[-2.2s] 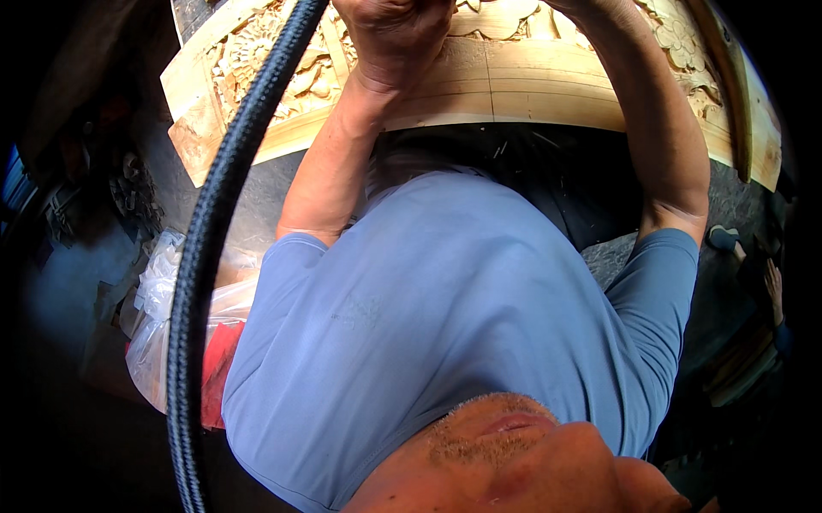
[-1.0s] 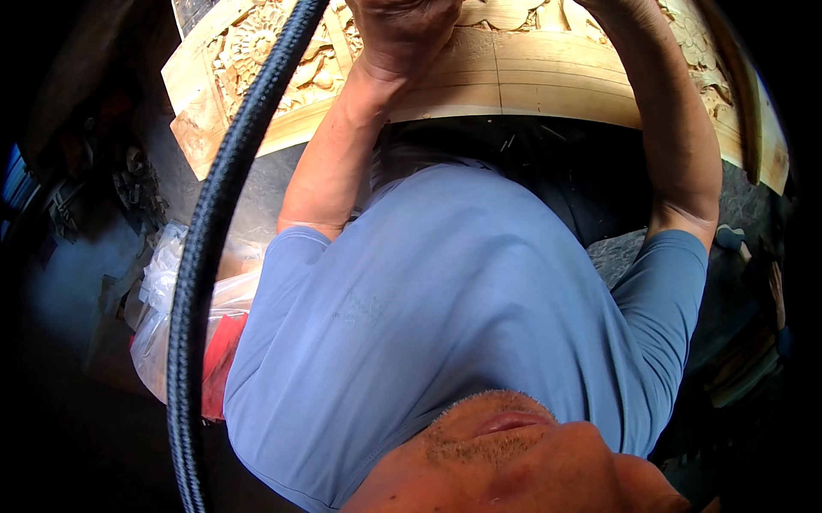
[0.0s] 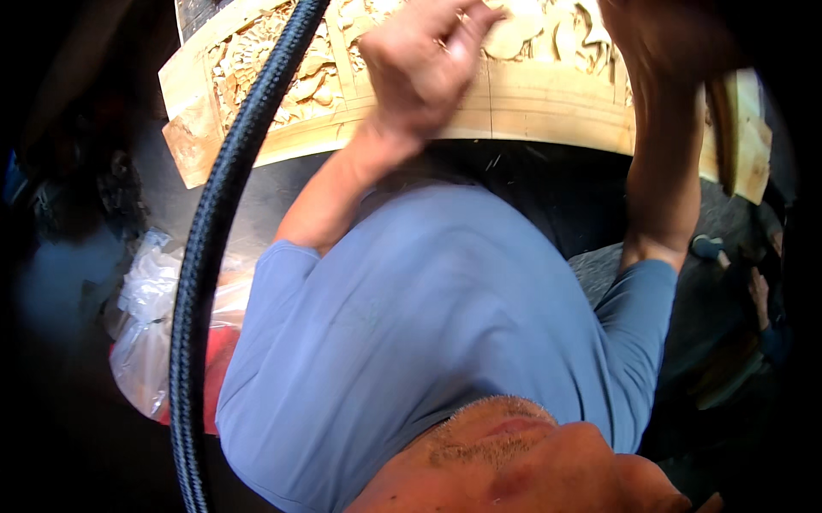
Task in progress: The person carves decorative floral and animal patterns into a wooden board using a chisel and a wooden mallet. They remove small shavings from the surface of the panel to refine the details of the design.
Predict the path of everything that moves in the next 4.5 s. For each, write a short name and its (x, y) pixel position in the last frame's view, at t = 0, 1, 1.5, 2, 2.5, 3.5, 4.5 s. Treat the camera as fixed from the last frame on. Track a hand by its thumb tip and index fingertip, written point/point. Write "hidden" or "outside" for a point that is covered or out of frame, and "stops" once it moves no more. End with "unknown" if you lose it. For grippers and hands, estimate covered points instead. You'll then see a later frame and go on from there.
left hand: (495, 27)/(485, 5) (564, 119)/outside (561, 116)/outside (551, 110)/outside (554, 114)/outside (558, 117)/(499, 1) (554, 108)/(505, 3)

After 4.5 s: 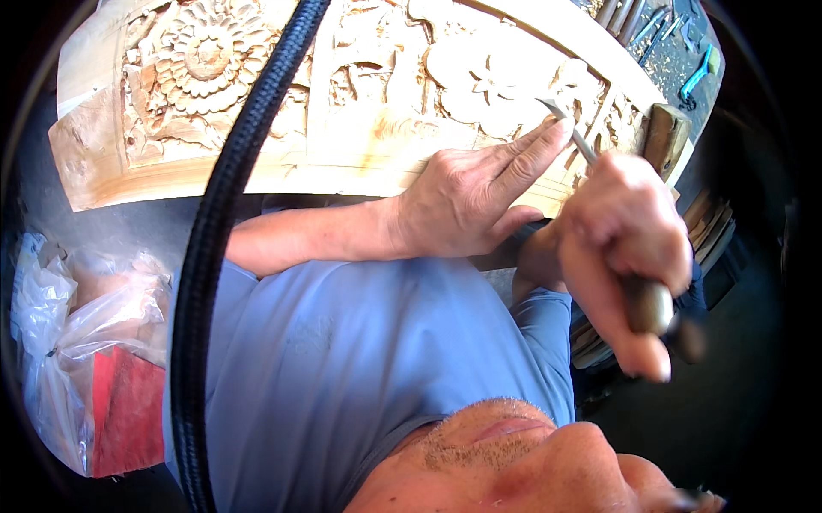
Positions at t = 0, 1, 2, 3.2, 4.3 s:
wood-handled carving chisel: (592, 159) (552, 124) (600, 145) (578, 120) (588, 190)
left hand: (538, 213)/(560, 125) (528, 206)/(536, 106) (532, 218)/(553, 113) (535, 212)/(543, 99) (539, 224)/(606, 176)
right hand: (629, 397)/(615, 252) (630, 368)/(593, 216) (703, 329)/(669, 207) (702, 305)/(656, 167) (658, 286)/(622, 280)

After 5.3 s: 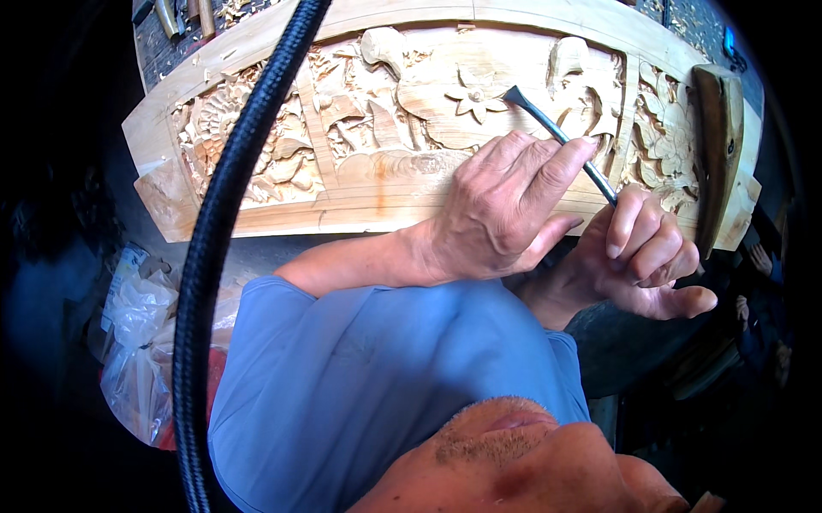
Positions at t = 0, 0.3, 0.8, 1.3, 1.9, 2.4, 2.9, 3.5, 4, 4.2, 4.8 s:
wood-handled carving chisel: (598, 181) (579, 188) (584, 195) (589, 193) (619, 140) (607, 146) (599, 141) (604, 135) (601, 133) (600, 129) (610, 135)
left hand: (561, 218)/(587, 143) (555, 206)/(577, 156) (563, 211)/(587, 163) (561, 214)/(586, 160) (587, 221)/(611, 102) (551, 220)/(579, 155) (547, 206)/(571, 137) (549, 213)/(572, 138) (551, 215)/(568, 135) (551, 214)/(569, 136) (548, 214)/(576, 138)
right hand: (709, 310)/(652, 285) (670, 296)/(612, 290) (676, 336)/(618, 305) (688, 318)/(632, 297) (708, 207)/(684, 204) (644, 191)/(639, 157) (641, 181)/(629, 145) (649, 181)/(638, 140) (649, 172)/(634, 134) stops

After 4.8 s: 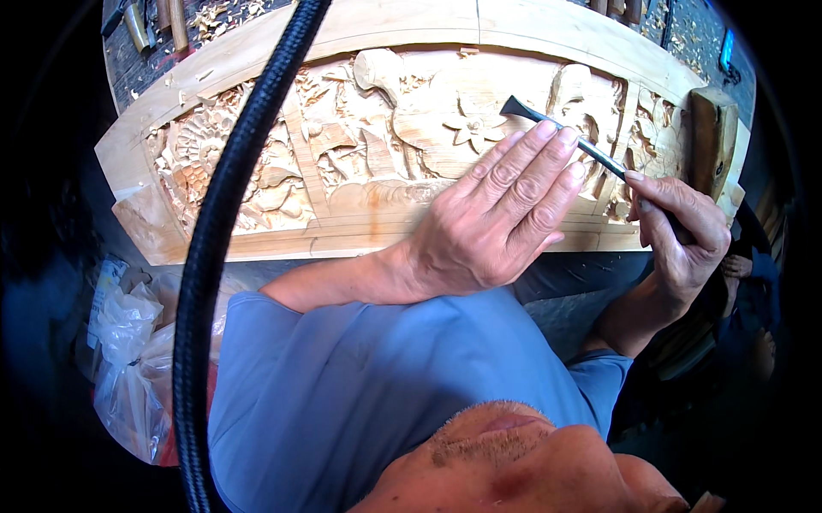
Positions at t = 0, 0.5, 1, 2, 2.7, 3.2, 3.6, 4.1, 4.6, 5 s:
wood-handled carving chisel: (606, 162) (611, 157) (581, 248) (478, 192) (472, 183) (468, 169) (487, 182) (525, 207) (537, 186) (534, 179)
left hand: (540, 233)/(576, 170) (549, 240)/(584, 181) (537, 275)/(544, 270) (483, 205)/(505, 155) (479, 201)/(500, 150) (486, 206)/(503, 136) (494, 199)/(512, 141) (505, 235)/(525, 165) (511, 232)/(528, 148) (510, 231)/(527, 147)
right hand: (645, 199)/(635, 168) (655, 195)/(649, 165) (633, 346)/(620, 285) (366, 408)/(438, 309) (360, 408)/(436, 303) (372, 422)/(434, 288) (390, 413)/(466, 311) (523, 470)/(543, 343) (583, 478)/(587, 317) (569, 501)/(580, 316)

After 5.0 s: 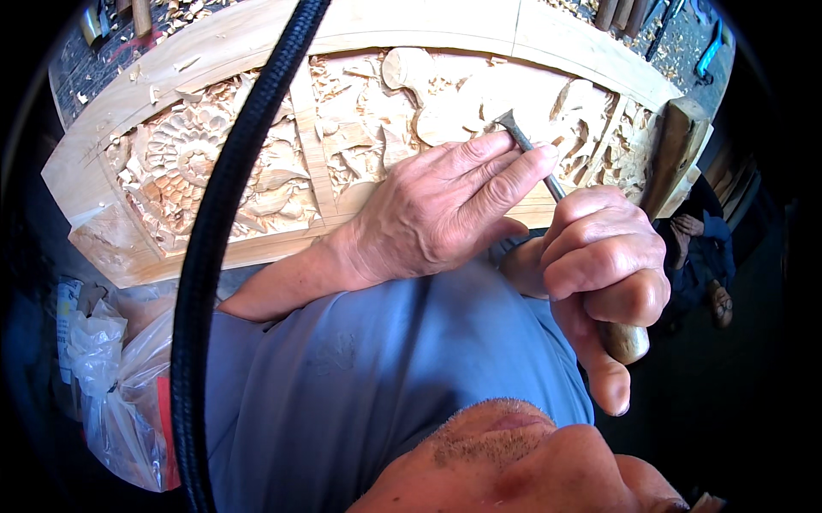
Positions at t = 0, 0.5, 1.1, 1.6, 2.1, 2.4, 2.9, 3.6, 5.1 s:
wood-handled carving chisel: (556, 191) (555, 190) (561, 198) (619, 230) (587, 293) (544, 316) (523, 296) (454, 223) (153, 200)
left hand: (510, 216)/(540, 153) (506, 211)/(537, 150) (519, 227)/(546, 161) (504, 280)/(511, 227) (497, 253)/(506, 245) (497, 287)/(514, 274) (471, 247)/(490, 252) (411, 214)/(429, 208) (145, 193)/(139, 161)
right hand: (600, 423)/(593, 300) (607, 418)/(597, 300) (601, 413)/(598, 308) (644, 410)/(637, 323) (593, 417)/(591, 349) (571, 406)/(555, 349) (584, 358)/(551, 311) (475, 243)/(484, 233) (609, 209)/(621, 205)

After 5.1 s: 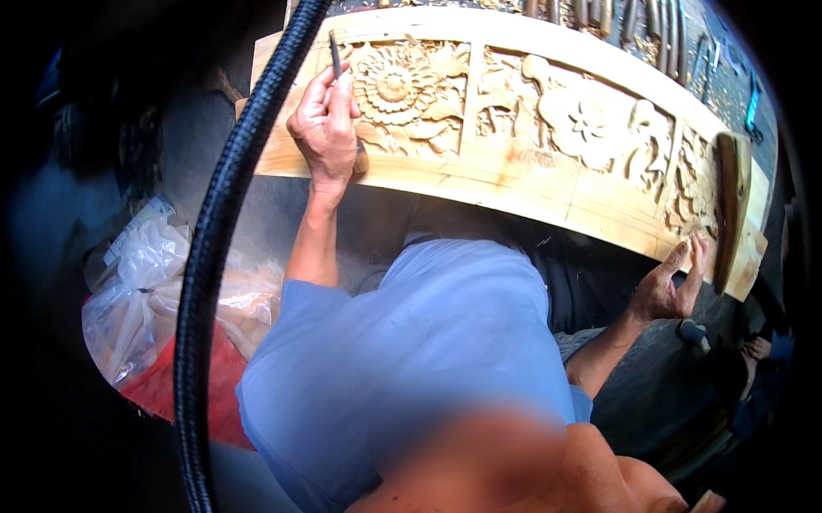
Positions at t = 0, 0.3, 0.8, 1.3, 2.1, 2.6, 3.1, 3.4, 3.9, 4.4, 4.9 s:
wood-handled carving chisel: (342, 92) (329, 126) (327, 127) (328, 115) outside hidden hidden hidden hidden hidden hidden
club-shaped wooden mallet: (732, 208) (732, 208) (732, 208) (718, 186) (709, 259) (702, 219) (704, 224) (701, 217) (693, 202) stops
left hand: (344, 80)/(348, 66) (305, 95)/(310, 82) (308, 103)/(312, 92) (314, 76)/(319, 65) outside outside outside outside (383, 24)/(377, 18) outside outside
right hand: (685, 241)/(694, 235) (674, 205)/(683, 188) (679, 222)/(686, 207) (716, 191)/(738, 194) (755, 263)/(748, 210) (745, 221)/(729, 173) (747, 223)/(731, 174) (741, 208)/(724, 169) (722, 175)/(700, 156) stops

